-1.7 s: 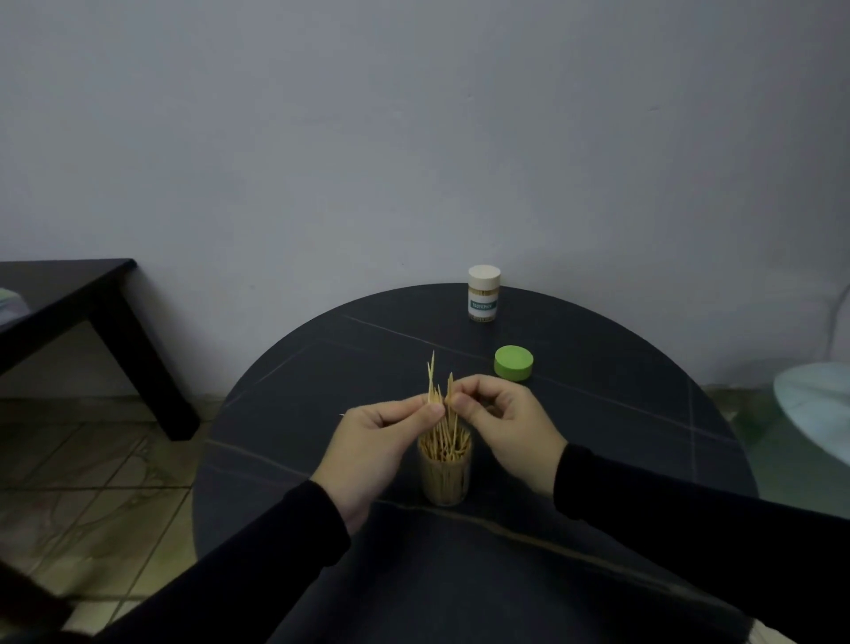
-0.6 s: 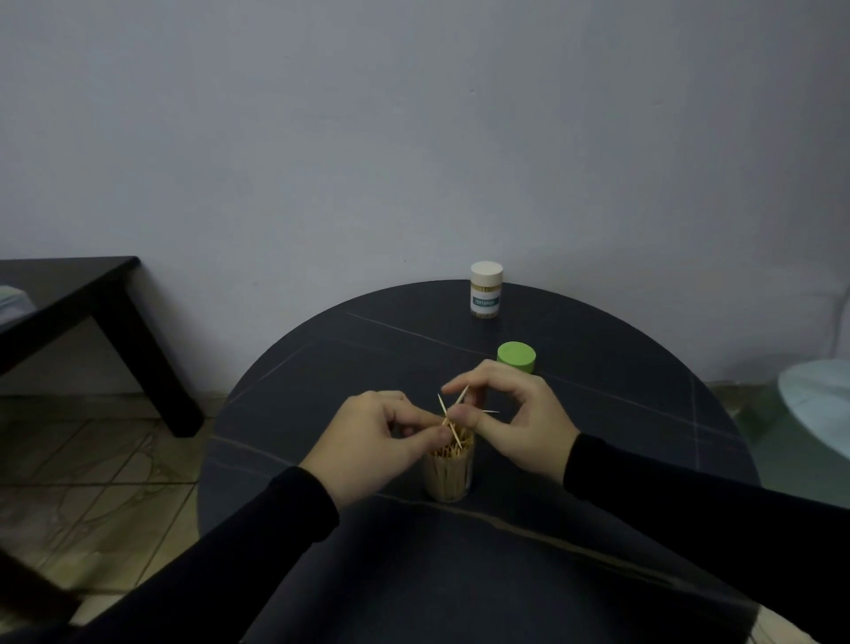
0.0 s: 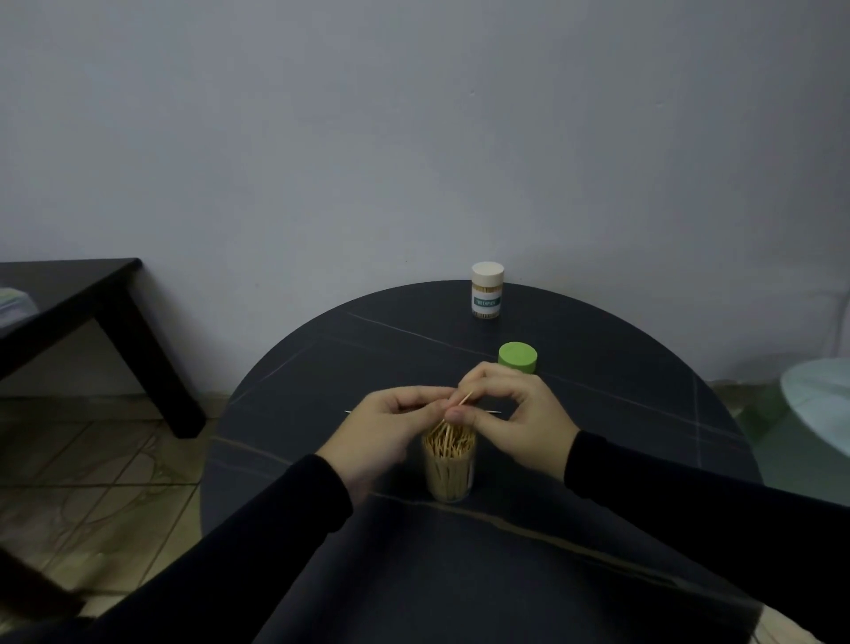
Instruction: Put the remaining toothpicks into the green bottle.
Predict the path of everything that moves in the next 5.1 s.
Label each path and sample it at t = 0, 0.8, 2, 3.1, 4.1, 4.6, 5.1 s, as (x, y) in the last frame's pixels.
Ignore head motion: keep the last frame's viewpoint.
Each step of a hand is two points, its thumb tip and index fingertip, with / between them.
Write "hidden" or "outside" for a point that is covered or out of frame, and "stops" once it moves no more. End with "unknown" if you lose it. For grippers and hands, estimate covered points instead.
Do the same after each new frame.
clear toothpick jar: (449, 467) (449, 467) (457, 444) stops
single wooden toothpick: (349, 412) hidden hidden hidden (378, 417) (396, 397) (416, 374)
single wooden toothpick: hidden (415, 420) (415, 420) (415, 420) (415, 420) (421, 418) (419, 370)
single wooden toothpick: (489, 410) (489, 410) (489, 410) (489, 410) (473, 394) (467, 388) (481, 361)
left hand: (448, 402)/(467, 399) (435, 400)/(450, 394) (459, 409)/(460, 378) (459, 425)/(458, 385) (375, 400)/(381, 399) (424, 407)/(432, 400) (411, 367)/(425, 359)
right hand: (448, 408)/(442, 403) (447, 399)/(429, 386) (450, 441)/(444, 392) (451, 437)/(445, 392) (467, 393)/(466, 394) (474, 379)/(462, 376) (483, 353)/(478, 352)

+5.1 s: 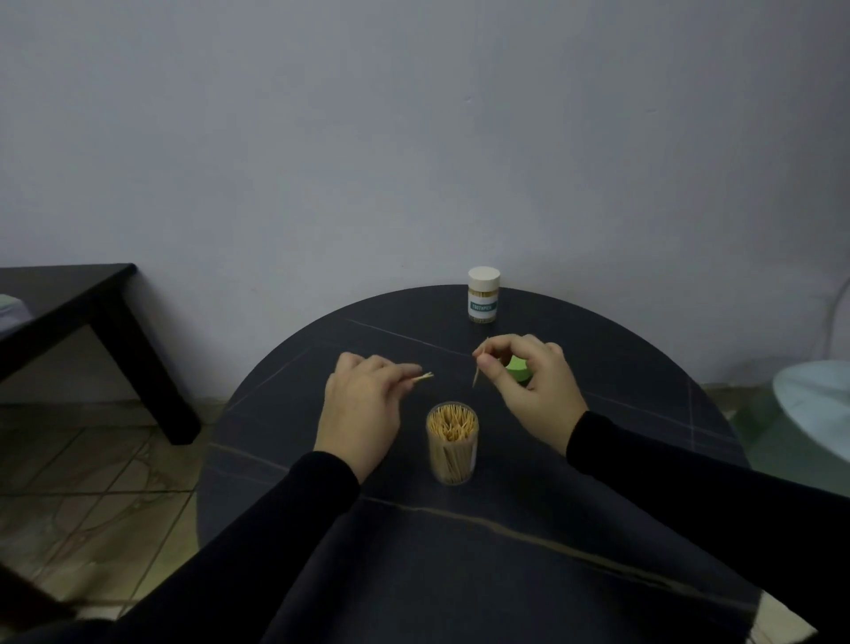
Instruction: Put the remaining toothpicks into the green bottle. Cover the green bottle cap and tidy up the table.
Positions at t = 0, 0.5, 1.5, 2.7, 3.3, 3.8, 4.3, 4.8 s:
clear toothpick jar: (453, 446) (453, 446) (456, 442) (454, 419) (466, 400) (464, 400) (459, 388) (436, 311)
green bottle cap: (517, 365) (517, 365) (517, 365) (510, 363) (486, 342) (467, 373) (461, 362) (434, 289)
single wooden toothpick: (413, 380) (431, 380) hidden hidden hidden hidden hidden hidden
single wooden toothpick: (418, 378) (439, 391) hidden hidden hidden hidden hidden hidden
single wooden toothpick: (478, 367) (463, 410) hidden hidden hidden hidden hidden hidden
left hand: (408, 372)/(422, 364) (437, 383)/(437, 376) (431, 437)/(459, 414) (475, 446)/(452, 400) (484, 424)/(470, 382) (483, 422)/(471, 382) (478, 400)/(456, 359) (448, 316)/(427, 294)
right hand: (480, 358)/(475, 357) (457, 407)/(455, 407) (454, 441)/(449, 395) (487, 374)/(503, 335) (481, 353)/(483, 326) (463, 393)/(453, 356) (476, 340)/(475, 317) (464, 296)/(478, 286)

